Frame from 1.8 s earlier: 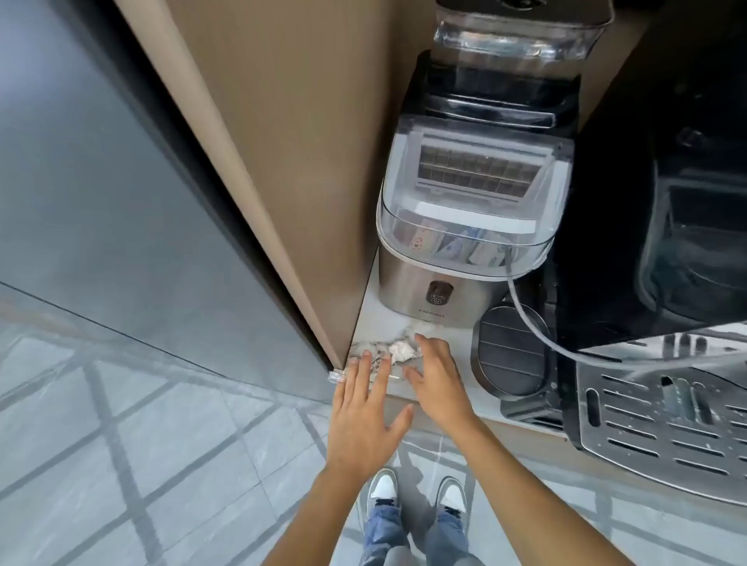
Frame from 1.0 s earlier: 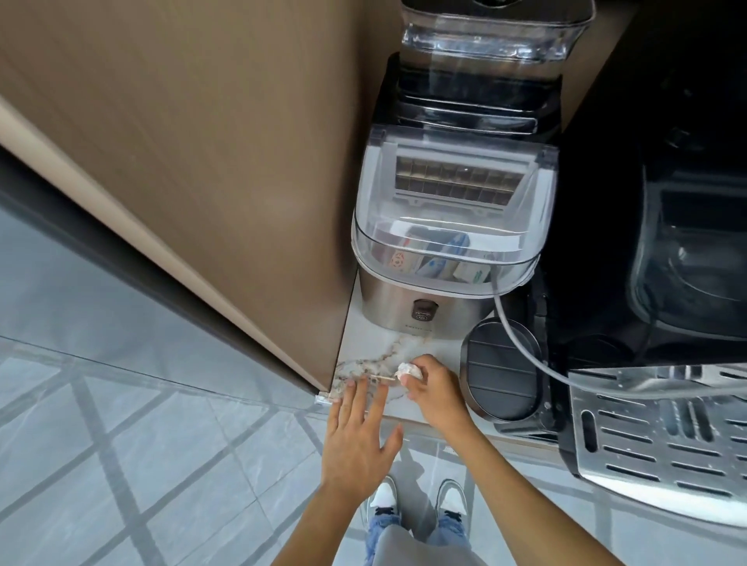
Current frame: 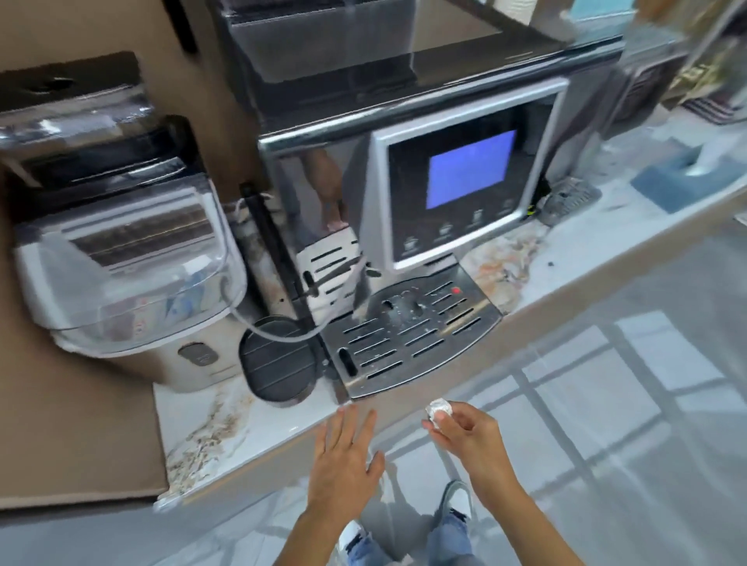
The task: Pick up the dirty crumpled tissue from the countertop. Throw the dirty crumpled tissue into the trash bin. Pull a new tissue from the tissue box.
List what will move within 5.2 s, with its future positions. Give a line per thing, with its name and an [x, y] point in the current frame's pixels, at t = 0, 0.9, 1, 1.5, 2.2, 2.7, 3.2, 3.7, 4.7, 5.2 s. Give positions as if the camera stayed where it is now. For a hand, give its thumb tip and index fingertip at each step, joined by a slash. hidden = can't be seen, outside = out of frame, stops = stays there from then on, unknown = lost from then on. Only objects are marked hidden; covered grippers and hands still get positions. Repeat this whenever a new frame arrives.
crumpled white tissue ball: [439, 411] [629, 324] [644, 316] [726, 253] [743, 156] [702, 89] [660, 93] hidden hidden hidden
white tissue sheet: [712, 154] [712, 154] [712, 154] [712, 154] [712, 154] [712, 154] [712, 154] [712, 154] [716, 149] outside
left hand: [381, 449]/[372, 404] [513, 368]/[500, 344] [530, 359]/[518, 335] [611, 291]/[590, 291] [630, 241]/[621, 227] [638, 223]/[623, 207] [640, 220]/[620, 210] [638, 217]/[616, 208] [639, 211]/[613, 206] outside/[739, 124]
right hand: [436, 414]/[431, 410] [631, 321]/[618, 326] [646, 314]/[632, 319] [727, 250]/[712, 255] [746, 153]/[729, 161] [699, 91]/[698, 93] [659, 93]/[655, 101] [691, 90]/[682, 93] [728, 136]/[731, 134] outside

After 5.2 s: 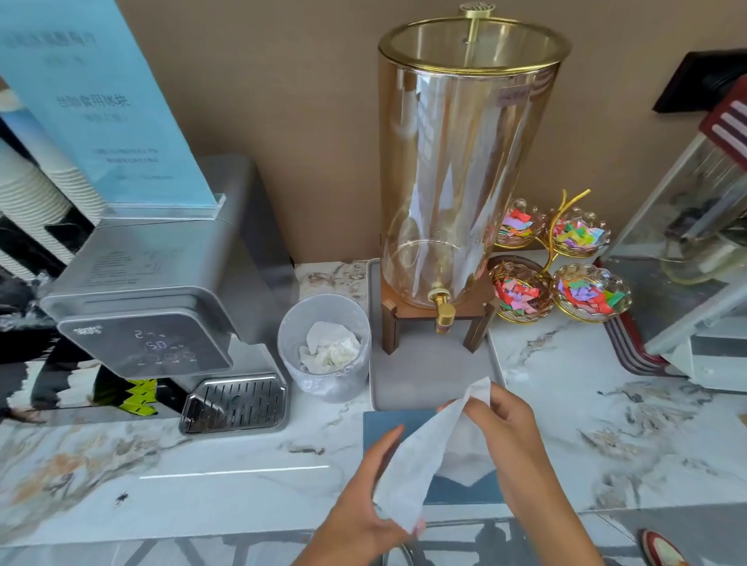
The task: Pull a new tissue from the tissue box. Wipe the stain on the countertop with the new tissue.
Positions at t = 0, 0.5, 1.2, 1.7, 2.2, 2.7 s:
white tissue sheet: [423, 457] [375, 451] [182, 523] outside [106, 531] [99, 546]
left hand: [426, 518]/[411, 434] [324, 453]/[345, 458] outside/[109, 554] outside outside outside
right hand: [464, 399]/[455, 411] [409, 432]/[401, 407] [232, 487]/[207, 467] [84, 528]/[90, 533] [115, 464]/[109, 470] [106, 517]/[99, 487]

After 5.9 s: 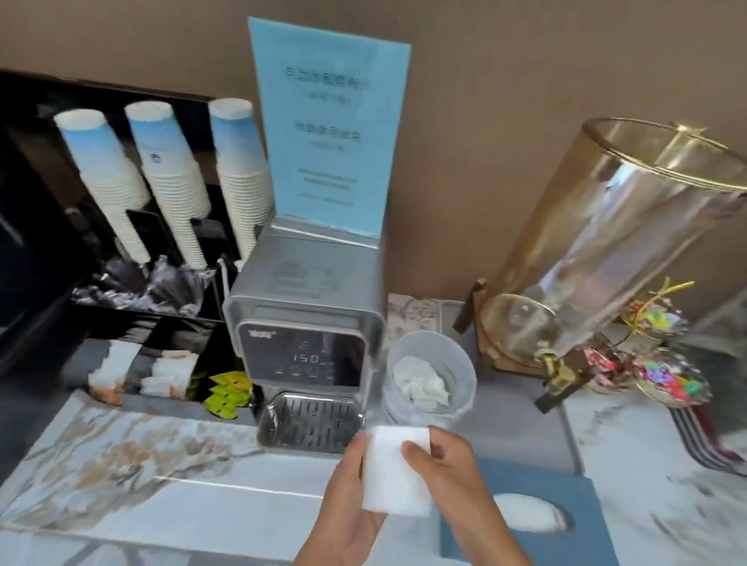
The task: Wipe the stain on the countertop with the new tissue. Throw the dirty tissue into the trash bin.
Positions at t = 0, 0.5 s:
white tissue sheet: [394, 470] [432, 371]
right hand: [403, 449]/[401, 455] [441, 351]/[451, 355]

